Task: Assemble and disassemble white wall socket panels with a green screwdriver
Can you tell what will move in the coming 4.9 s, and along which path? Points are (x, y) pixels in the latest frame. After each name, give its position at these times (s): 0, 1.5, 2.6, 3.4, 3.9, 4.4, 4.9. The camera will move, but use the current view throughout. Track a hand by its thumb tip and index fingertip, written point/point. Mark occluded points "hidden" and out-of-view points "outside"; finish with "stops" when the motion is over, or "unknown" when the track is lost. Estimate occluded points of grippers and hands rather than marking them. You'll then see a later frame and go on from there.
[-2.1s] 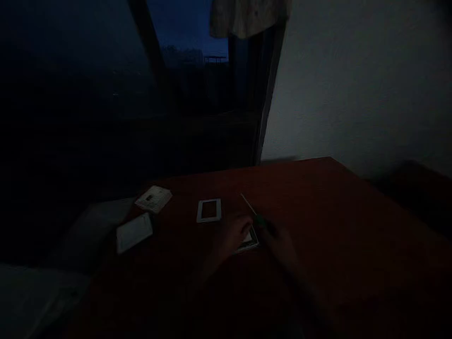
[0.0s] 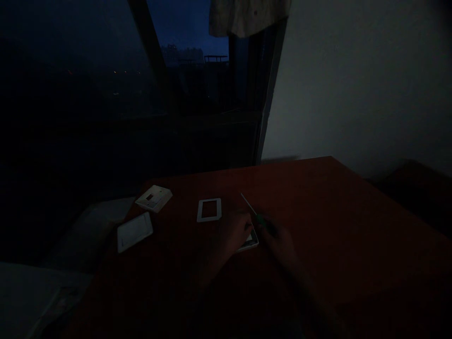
green-handled screwdriver: (259, 218) (279, 201) (271, 210) (257, 210) stops
left hand: (251, 226)/(251, 228) (241, 250)/(234, 217) stops
right hand: (262, 226)/(257, 217) (293, 211)/(284, 200) (274, 202)/(274, 200) (262, 209)/(254, 198) (253, 196)/(258, 192) (257, 203)/(250, 193) (251, 196)/(254, 190)

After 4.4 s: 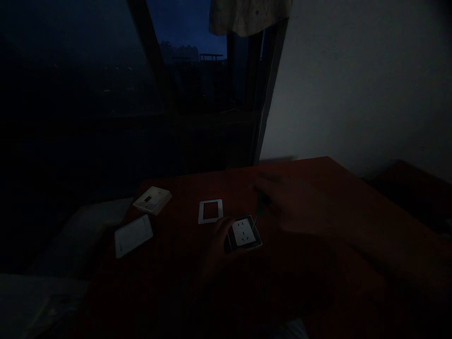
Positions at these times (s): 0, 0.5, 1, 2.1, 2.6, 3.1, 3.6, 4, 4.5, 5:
right hand: (261, 204)/(253, 194) (255, 197)/(257, 190) (256, 202)/(253, 194) (258, 205)/(253, 195) (254, 198)/(256, 192) (257, 205)/(252, 195) (255, 201)/(252, 193) (253, 199)/(254, 192) (255, 193)/(258, 188) (255, 200)/(255, 193)

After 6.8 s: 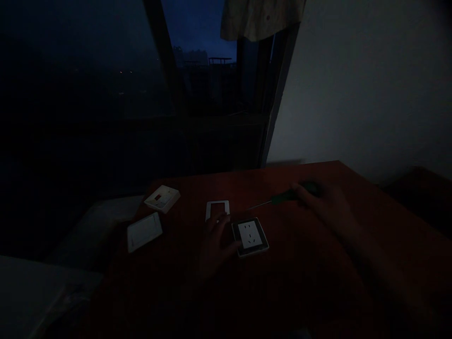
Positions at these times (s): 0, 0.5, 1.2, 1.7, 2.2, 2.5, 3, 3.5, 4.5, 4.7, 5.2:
green-handled screwdriver: (281, 198) (272, 220) (265, 217) (263, 218) (264, 218) (264, 218) (263, 218) (264, 218) (263, 218) (263, 218) (273, 215)
left hand: (233, 240)/(228, 217) (183, 246)/(180, 234) (207, 248)/(205, 240) (234, 235)/(240, 234) (238, 235)/(243, 238) (239, 237)/(244, 242) (237, 237)/(243, 239) (238, 237)/(241, 238) (237, 237)/(241, 239) (237, 237)/(241, 239) (237, 246)/(235, 225)
right hand: (291, 187)/(295, 195) (285, 220)/(279, 223) (280, 225)/(272, 222) (279, 226)/(271, 222) (279, 225)/(272, 222) (278, 225)/(272, 222) (279, 225)/(271, 222) (278, 226)/(271, 222) (278, 226)/(271, 222) (279, 226)/(271, 222) (288, 218)/(283, 213)

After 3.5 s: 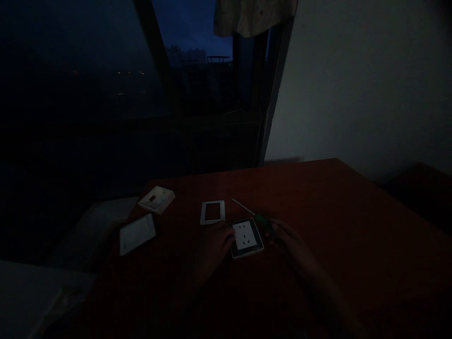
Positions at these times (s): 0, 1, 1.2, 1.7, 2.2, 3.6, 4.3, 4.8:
green-handled screwdriver: (260, 218) (259, 218) (259, 218) (269, 215) (256, 217) (252, 221) (233, 219) (233, 217)
left hand: (233, 238)/(236, 239) (232, 237)/(236, 240) (232, 238)/(236, 240) (233, 247)/(230, 226) (243, 257)/(233, 223) stops
right hand: (274, 226)/(267, 222) (273, 226)/(267, 222) (274, 226)/(267, 222) (283, 218)/(279, 213) (260, 208)/(261, 206) (252, 214)/(254, 210) (229, 218)/(225, 208) (226, 211)/(231, 207)

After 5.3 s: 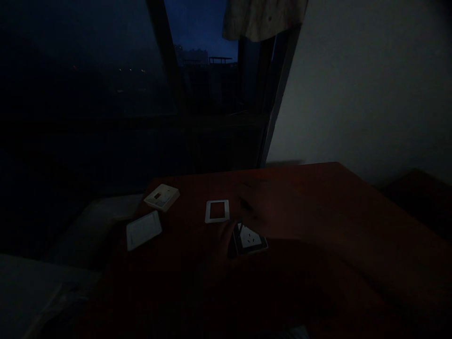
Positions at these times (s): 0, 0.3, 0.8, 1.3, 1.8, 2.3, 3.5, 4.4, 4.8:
left hand: (247, 254)/(236, 221) (246, 254)/(236, 220) (246, 254)/(236, 220) (247, 253)/(236, 219) (247, 253)/(236, 220) (248, 253)/(237, 221) (248, 254)/(236, 220) (241, 241)/(239, 228) (248, 254)/(237, 219)
right hand: (242, 210)/(240, 203) (237, 213)/(238, 205) (241, 214)/(237, 205) (236, 209)/(241, 203) (242, 207)/(244, 201) (238, 215)/(231, 208) (241, 211)/(238, 202) stops

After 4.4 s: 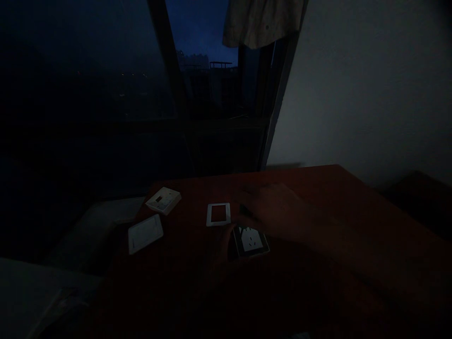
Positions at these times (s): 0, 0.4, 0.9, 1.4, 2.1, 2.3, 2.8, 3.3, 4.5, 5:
left hand: (243, 244)/(240, 231) (249, 258)/(239, 222) (250, 259)/(239, 223) (249, 258)/(238, 223) (250, 259)/(239, 223) (250, 256)/(241, 226) (241, 244)/(239, 231) (248, 257)/(237, 225) (249, 257)/(238, 224) (243, 245)/(240, 230)
right hand: (239, 215)/(240, 205) (239, 212)/(241, 204) (239, 211)/(241, 202) (240, 213)/(239, 204) (242, 212)/(241, 205) (232, 212)/(243, 211) (237, 217)/(241, 208) (245, 219)/(230, 218) (236, 219)/(244, 213) (241, 215)/(243, 206)

